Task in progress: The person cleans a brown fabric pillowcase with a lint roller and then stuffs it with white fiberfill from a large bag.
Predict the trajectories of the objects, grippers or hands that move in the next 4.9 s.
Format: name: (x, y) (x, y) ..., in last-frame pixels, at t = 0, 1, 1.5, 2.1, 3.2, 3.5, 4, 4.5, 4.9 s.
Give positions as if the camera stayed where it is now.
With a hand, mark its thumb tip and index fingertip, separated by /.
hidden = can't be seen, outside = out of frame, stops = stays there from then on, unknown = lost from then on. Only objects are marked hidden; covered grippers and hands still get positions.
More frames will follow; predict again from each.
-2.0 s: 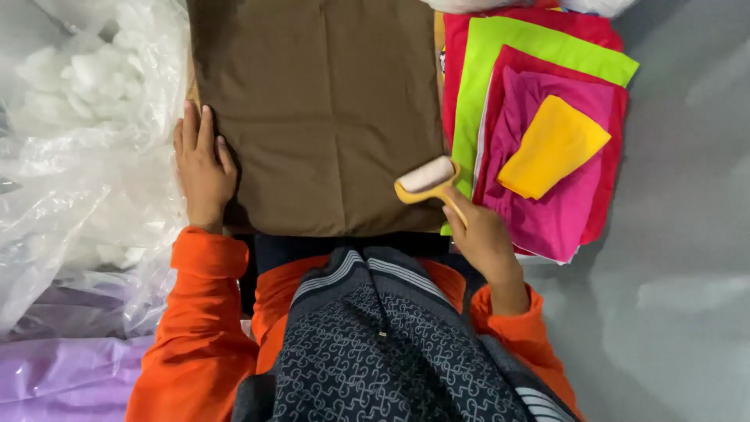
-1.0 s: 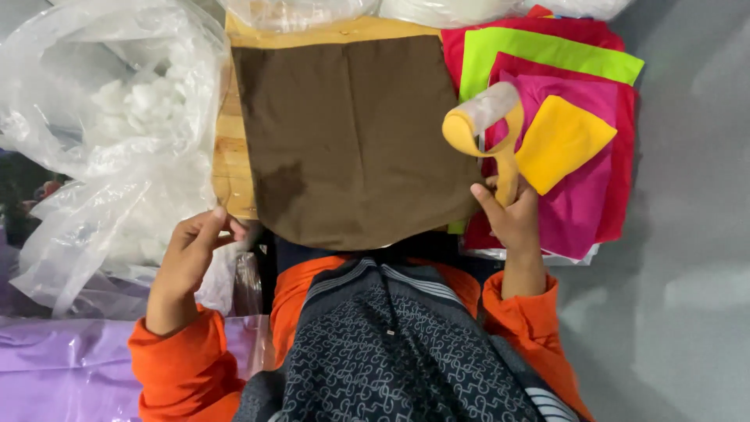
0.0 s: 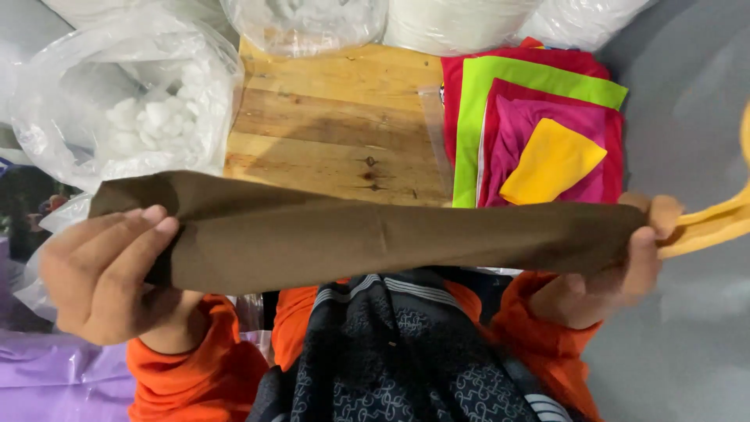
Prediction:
brown fabric pillowcase: (375, 237) (347, 138) (347, 138) (347, 138) (344, 143) (341, 146) stops
yellow-handled lint roller: (732, 211) (407, 162) (314, 94) (409, 204) (401, 206) (432, 181) (366, 67) (442, 204) (368, 87)
left hand: (206, 284)/(165, 226) (358, 255)/(368, 209) (321, 208)/(317, 183) (264, 190)/(230, 168) (250, 177)/(256, 184) (244, 177)/(250, 166) (240, 177)/(254, 167) (238, 178)/(245, 162) (241, 179)/(249, 165)
right hand: (604, 264)/(621, 250) (415, 194)/(423, 157) (321, 106)/(312, 91) (422, 215)/(411, 197) (412, 222)/(401, 202) (440, 197)/(434, 179) (374, 72)/(371, 58) (456, 218)/(449, 201) (375, 95)/(367, 83)

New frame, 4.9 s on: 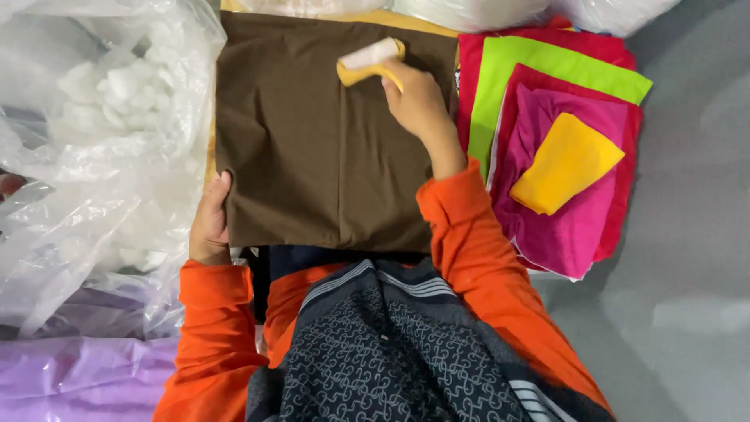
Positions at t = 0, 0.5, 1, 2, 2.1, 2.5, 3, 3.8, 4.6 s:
brown fabric pillowcase: (336, 134) (333, 137) (335, 137) (339, 138) (342, 141) (342, 140) (330, 194) (371, 258) (371, 196)
yellow-handled lint roller: (375, 67) (433, 178) (399, 81) (531, 118) (530, 129) stops
left hand: (230, 173)/(238, 156) (229, 172)/(237, 157) (230, 174)/(239, 159) (237, 171)/(243, 156) (244, 172)/(248, 157) (247, 176)/(248, 173) (341, 171)/(344, 170) (369, 298)/(337, 242) (246, 233)/(255, 234)
right hand: (385, 81)/(376, 65) (452, 203)/(443, 181) (405, 99)/(402, 81) (513, 143)/(533, 122) (472, 112)/(489, 85) (346, 47)/(348, 21) (338, 208)/(340, 199) (409, 256)/(413, 261) (520, 192)/(516, 191)

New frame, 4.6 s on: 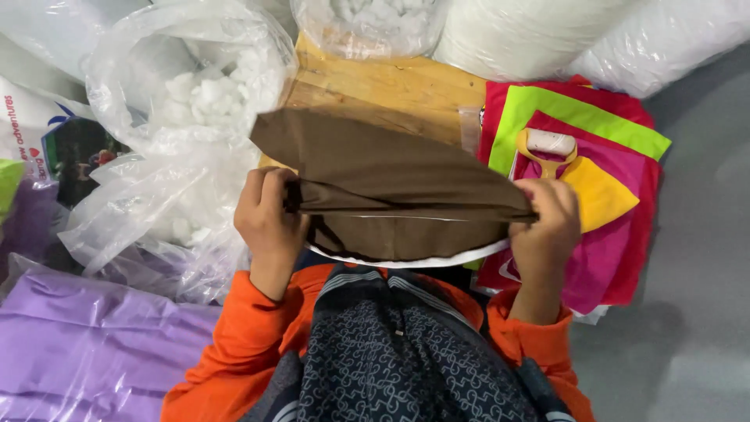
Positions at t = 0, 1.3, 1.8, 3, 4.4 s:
brown fabric pillowcase: (393, 188) (390, 210) (390, 224) (395, 245) (409, 233)
left hand: (287, 183)/(295, 181) (233, 207)/(284, 180) (277, 240)/(303, 190) (280, 221)/(283, 223) (313, 209)/(303, 186)
right hand: (521, 188)/(517, 187) (480, 228)/(456, 197) (529, 204)/(499, 194) (512, 239)/(505, 224) (522, 219)/(520, 200)

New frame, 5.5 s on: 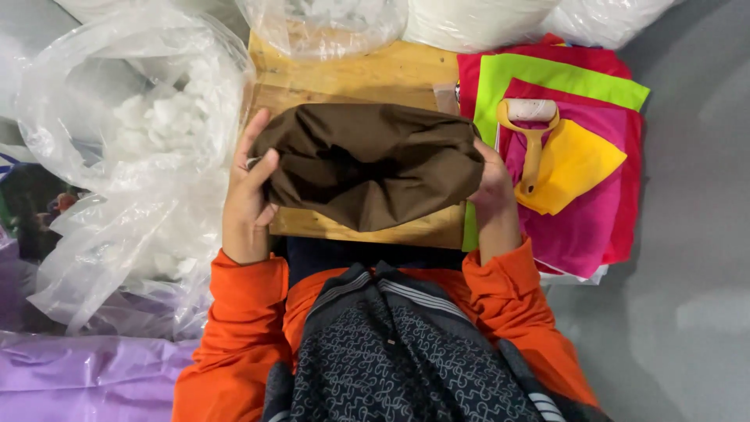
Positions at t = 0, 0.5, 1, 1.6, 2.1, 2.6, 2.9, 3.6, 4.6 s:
brown fabric pillowcase: (368, 164) (359, 140) (378, 169) (386, 165) (373, 161) (376, 154) (364, 159) (354, 157) (342, 146)
left hand: (271, 156)/(258, 119) (278, 148)/(259, 113) (276, 148)/(284, 147) (285, 159)/(286, 131) (306, 171)/(293, 134) (328, 159)/(326, 112) (283, 162)/(294, 130) (327, 177)/(317, 160) (314, 179)/(318, 126)
right hand: (477, 132)/(450, 127) (430, 150)/(434, 145) (468, 127)/(470, 115) (468, 134)/(465, 111) (463, 141)/(460, 144) (376, 163)/(364, 143) (409, 188)/(381, 136) (398, 198)/(379, 139) (367, 171)/(354, 110)

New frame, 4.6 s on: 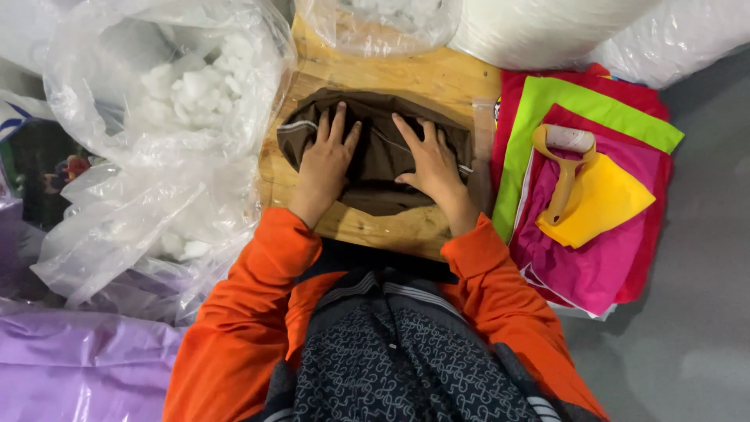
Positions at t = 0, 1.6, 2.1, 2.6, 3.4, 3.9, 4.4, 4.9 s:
brown fabric pillowcase: (375, 150) (381, 112) (381, 112) (381, 112) (381, 112) (410, 187) (420, 192) (414, 194)
clump of white fiberfill: hidden outside outside (378, 110) (411, 173) (419, 195) (417, 191) (413, 196)
left hand: (342, 180)/(355, 127) outside outside (355, 133)/(352, 115) (408, 208)/(413, 163) (397, 213)/(380, 181) (396, 194)/(410, 178) (371, 229)/(374, 199)
right hand: (399, 180)/(397, 116) outside outside (401, 126)/(375, 116) (417, 199)/(412, 179) (453, 230)/(446, 204) (435, 197)/(430, 174) (412, 192)/(411, 174)

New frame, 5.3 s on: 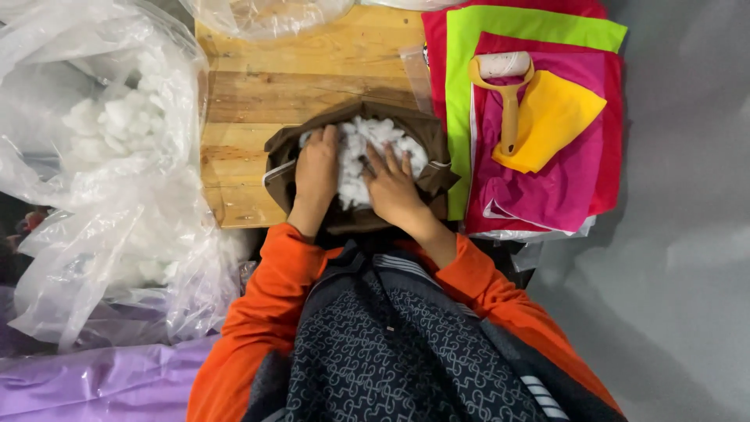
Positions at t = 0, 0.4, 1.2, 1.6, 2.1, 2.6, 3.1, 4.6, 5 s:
brown fabric pillowcase: (361, 164) (360, 165) (354, 171) (351, 171) (366, 163) (360, 158) (350, 152) (360, 160) (346, 149)
clump of white fiberfill: (363, 158) (360, 158) (352, 172) (352, 158) (368, 150) (381, 154) (361, 138) (356, 152) (345, 142)
left hand: (326, 149)/(331, 142) (340, 178)/(327, 147) (324, 173)/(328, 170) (349, 200)/(353, 170) (302, 183)/(300, 164) (332, 208)/(326, 147) (337, 185)/(346, 177) (332, 177)/(326, 141) (325, 169)/(314, 126)
right hand: (373, 191)/(364, 170) (368, 182)/(358, 156) (398, 173)/(390, 162) (374, 163)/(358, 149) (323, 192)/(320, 182) (312, 177)/(302, 159) (352, 183)/(355, 182) (377, 159)/(369, 124) (367, 177)/(349, 149)

